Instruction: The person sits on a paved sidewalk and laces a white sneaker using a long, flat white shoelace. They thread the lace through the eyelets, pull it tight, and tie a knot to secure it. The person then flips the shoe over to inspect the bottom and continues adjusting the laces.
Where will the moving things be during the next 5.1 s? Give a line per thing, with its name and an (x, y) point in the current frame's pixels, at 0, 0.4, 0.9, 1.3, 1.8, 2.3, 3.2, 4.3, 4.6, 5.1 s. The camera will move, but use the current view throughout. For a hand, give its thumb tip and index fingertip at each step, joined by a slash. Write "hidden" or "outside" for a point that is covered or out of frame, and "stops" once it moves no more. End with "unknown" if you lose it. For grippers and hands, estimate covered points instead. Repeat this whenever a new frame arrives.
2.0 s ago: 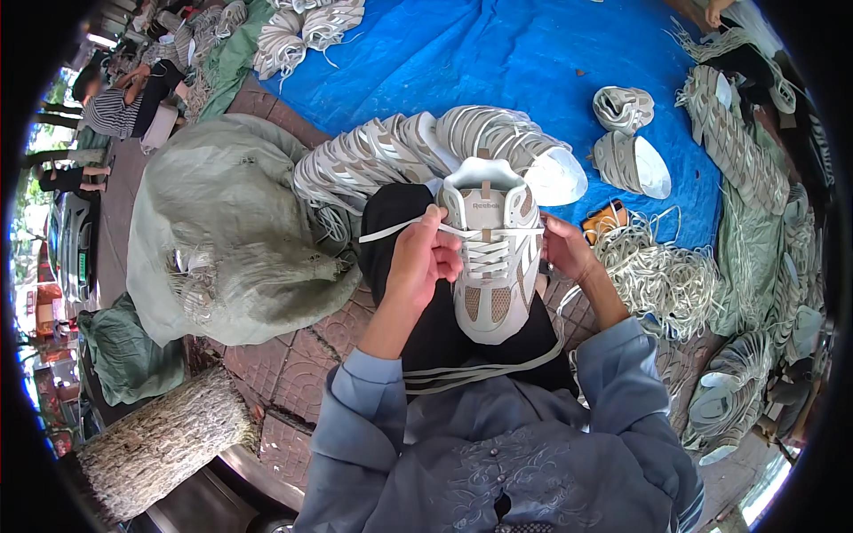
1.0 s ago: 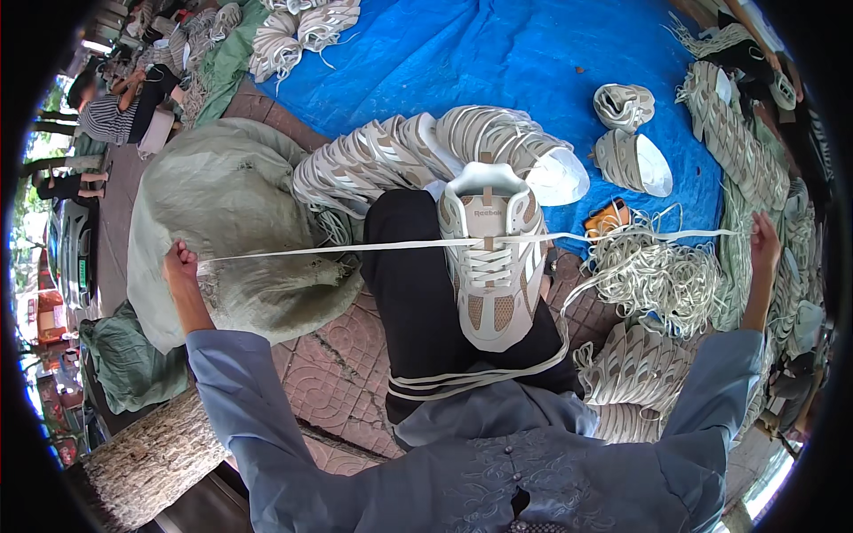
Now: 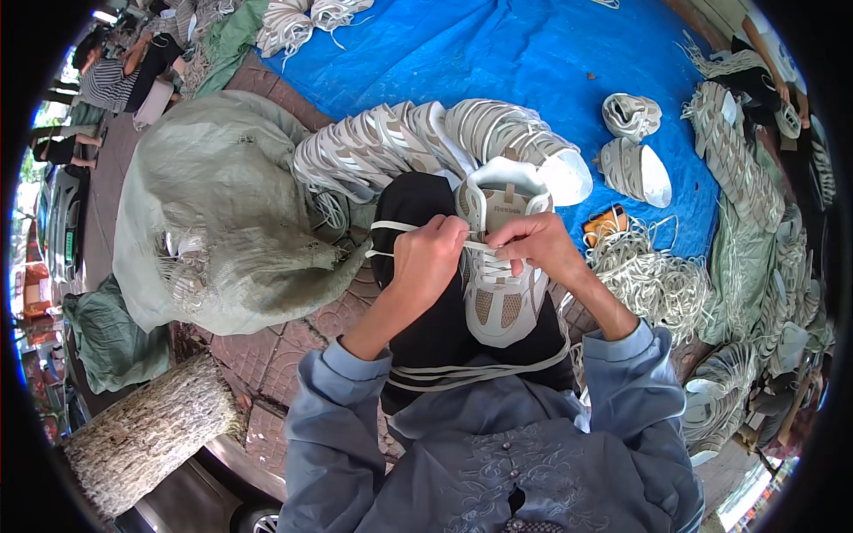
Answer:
flat white shoelace: (493, 259) (491, 260) (503, 253) (496, 252) (506, 254) (501, 263) (500, 243) (504, 244) (501, 235) (499, 239)
left hand: (460, 233)/(460, 233) (460, 247)/(462, 244) (470, 244)/(477, 231) (473, 231)/(467, 231) (505, 218)/(504, 220) (512, 226)/(511, 229) (453, 153)/(454, 153) (511, 194)/(506, 193) (414, 114)/(421, 114) (211, 140)/(214, 139)
right hand: (501, 254)/(494, 249) (496, 256)/(490, 249) (533, 242)/(521, 230) (546, 245)/(541, 233) (537, 245)/(542, 244) (528, 242)/(538, 244) (527, 236)/(530, 214) (639, 195)/(632, 199) (664, 180)/(655, 182) (732, 169)/(725, 168)

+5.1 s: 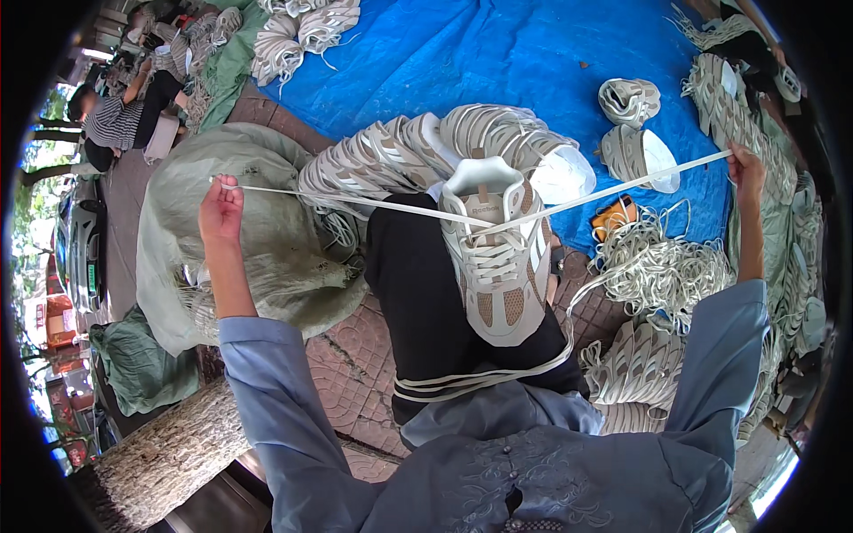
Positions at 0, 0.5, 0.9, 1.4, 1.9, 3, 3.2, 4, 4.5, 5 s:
flat white shoelace: (489, 248) (491, 246) (487, 248) (491, 245) (491, 246) (490, 248) (491, 250) (486, 261) (487, 260) (483, 265)
left hand: (214, 179)/(217, 177) (253, 194)/(258, 191) (154, 220)/(158, 217) (175, 213)/(177, 213) (173, 215)/(177, 211) (441, 219)/(440, 219) (446, 230)/(449, 227) (464, 241)/(464, 237) (465, 232)/(458, 233) (462, 240)/(456, 242)
right hand: (735, 142)/(728, 142) (734, 145)/(728, 147) (739, 163)/(742, 178) (765, 180)/(760, 174) (781, 143)/(774, 133) (516, 209)/(512, 202) (483, 222)/(481, 215) (480, 239)/(483, 244) (518, 225)/(521, 224) (518, 227)/(513, 228)

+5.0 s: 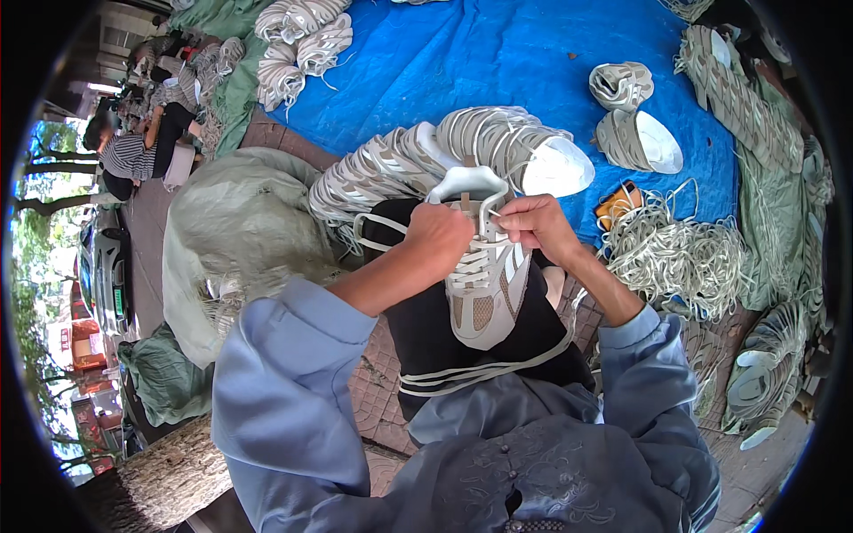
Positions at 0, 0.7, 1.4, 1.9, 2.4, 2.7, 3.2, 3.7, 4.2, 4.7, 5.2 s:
white and beige sneaker upper: (482, 264) (487, 258) (483, 263) (482, 260) (485, 260) (485, 257) (480, 257) (476, 257) (477, 248) (469, 250) (413, 297)
flat white shoelace: (472, 261) (478, 254) (474, 257) (473, 259) (477, 258) (479, 251) (469, 245) (467, 244) (468, 238) (459, 240) (403, 289)
left hand: (451, 239)/(446, 241) (473, 209)/(467, 208) (484, 221)/(486, 223) (469, 219)/(465, 220) (468, 212)/(469, 211) (467, 212)/(467, 213) (425, 204)/(428, 200) (294, 85)/(300, 79) (253, 41)/(254, 35) (317, 11)/(328, 10) (260, 66)/(278, 65)
right hand: (502, 221)/(498, 223) (509, 226)/(510, 223) (508, 226)/(507, 221) (500, 244)/(502, 236) (492, 230)/(488, 229) (512, 223)/(504, 212) (498, 207)/(499, 216) (494, 202)/(502, 217) (516, 210)/(521, 208) (465, 200)/(452, 166) (503, 107)/(494, 117)

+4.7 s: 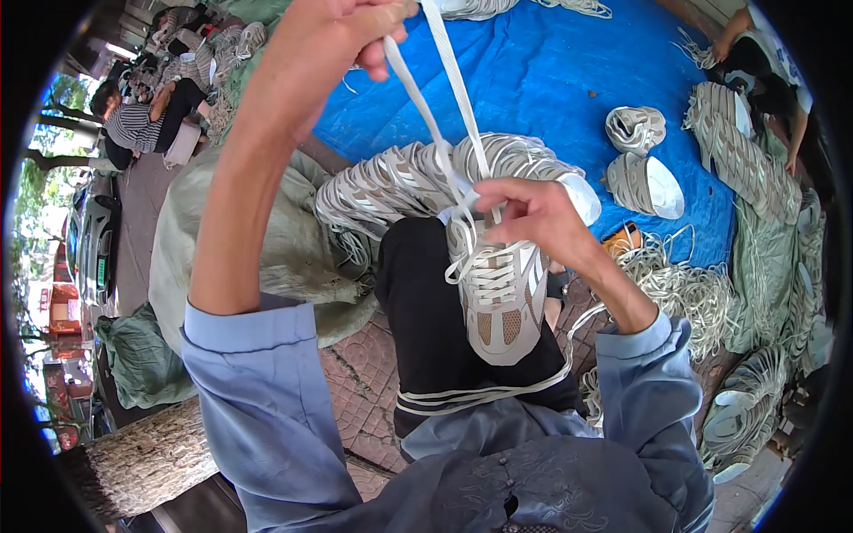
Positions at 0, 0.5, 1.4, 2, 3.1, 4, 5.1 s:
white and beige sneaker upper: (500, 282) (442, 323) (497, 282) stops
flat white shoelace: (492, 272) (433, 314) (488, 270) (488, 277) (483, 288) (480, 282) (484, 280)
left hand: (395, 17)/(403, 18) (329, 60)/(348, 65) (268, 210)/(275, 208) (434, 229)/(436, 224) (454, 266)/(454, 258) (455, 254)/(447, 256) (484, 227)/(483, 223)
right hand: (492, 231)/(482, 196) (554, 153)/(541, 160) (669, 134)/(662, 123) (476, 247)/(475, 242) (478, 262)/(477, 255) (552, 308)/(546, 306) (542, 245)/(541, 234)

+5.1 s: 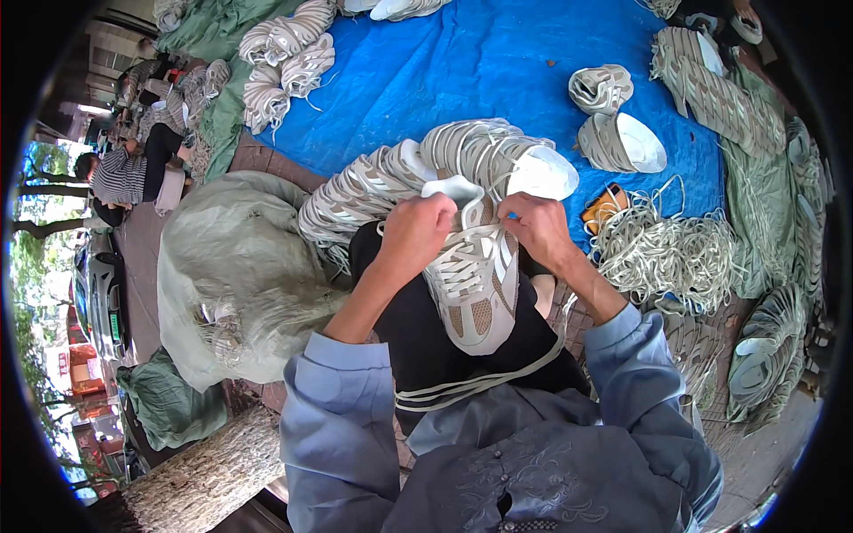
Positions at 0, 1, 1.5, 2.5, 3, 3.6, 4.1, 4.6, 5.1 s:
left hand: (447, 213)/(446, 210) (463, 233)/(464, 227) (463, 229)/(464, 223) stops
right hand: (514, 220)/(510, 209) (631, 158)/(624, 145) (485, 236)/(474, 225) (643, 338)/(667, 291) (691, 186)/(672, 180) (547, 192)/(541, 187) (495, 231)/(496, 226) stops

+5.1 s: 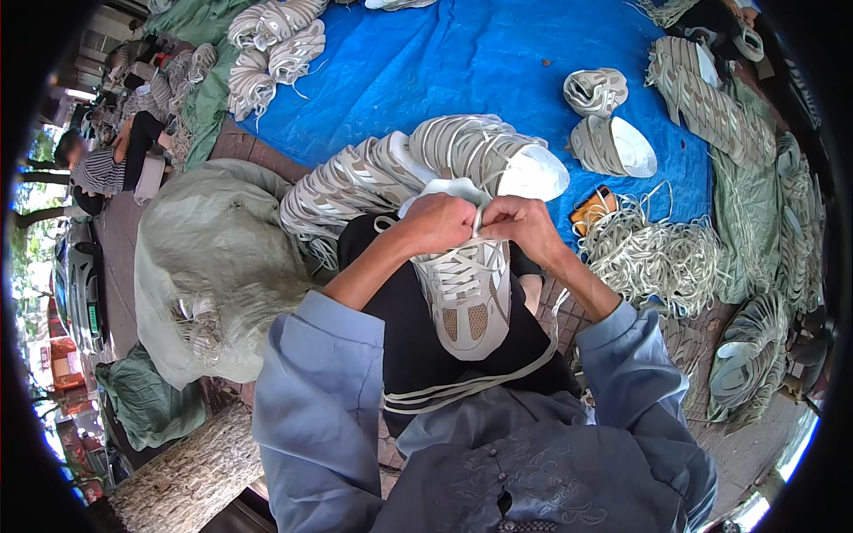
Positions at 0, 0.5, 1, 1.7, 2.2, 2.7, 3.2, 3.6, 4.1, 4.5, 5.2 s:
white and beige sneaker upper: (462, 274) (460, 277) (448, 264) (407, 196) (320, 185) (331, 169) (323, 278) (431, 214) (411, 182) (398, 162) (398, 162)
flat white shoelace: (454, 268) (454, 264) (442, 254) (362, 196) (211, 187) (177, 251) (217, 332) (388, 230) hidden hidden hidden
white and beige sneaker upper: hidden hidden hidden hidden hidden hidden hidden (509, 9) (451, 229) (463, 258) (463, 275)
left hand: (463, 226)/(460, 227) (457, 161)/(457, 156) (404, 86)/(404, 83) (356, 105)/(368, 99) (170, 95)/(208, 65) (92, 183)/(115, 139) (144, 254)/(173, 219) (369, 219)/(366, 219) (354, 222)/(383, 204) (404, 258)/(403, 234) outside
right hand: (487, 232)/(489, 228) (479, 221)/(474, 208) (504, 213)/(492, 191) (503, 198)/(463, 166) (459, 235)/(436, 212) (424, 199)/(424, 190) (422, 210)/(426, 205) (563, 48)/(566, 26) (514, 185)/(516, 182) (513, 229)/(513, 225) (515, 255)/(511, 252)

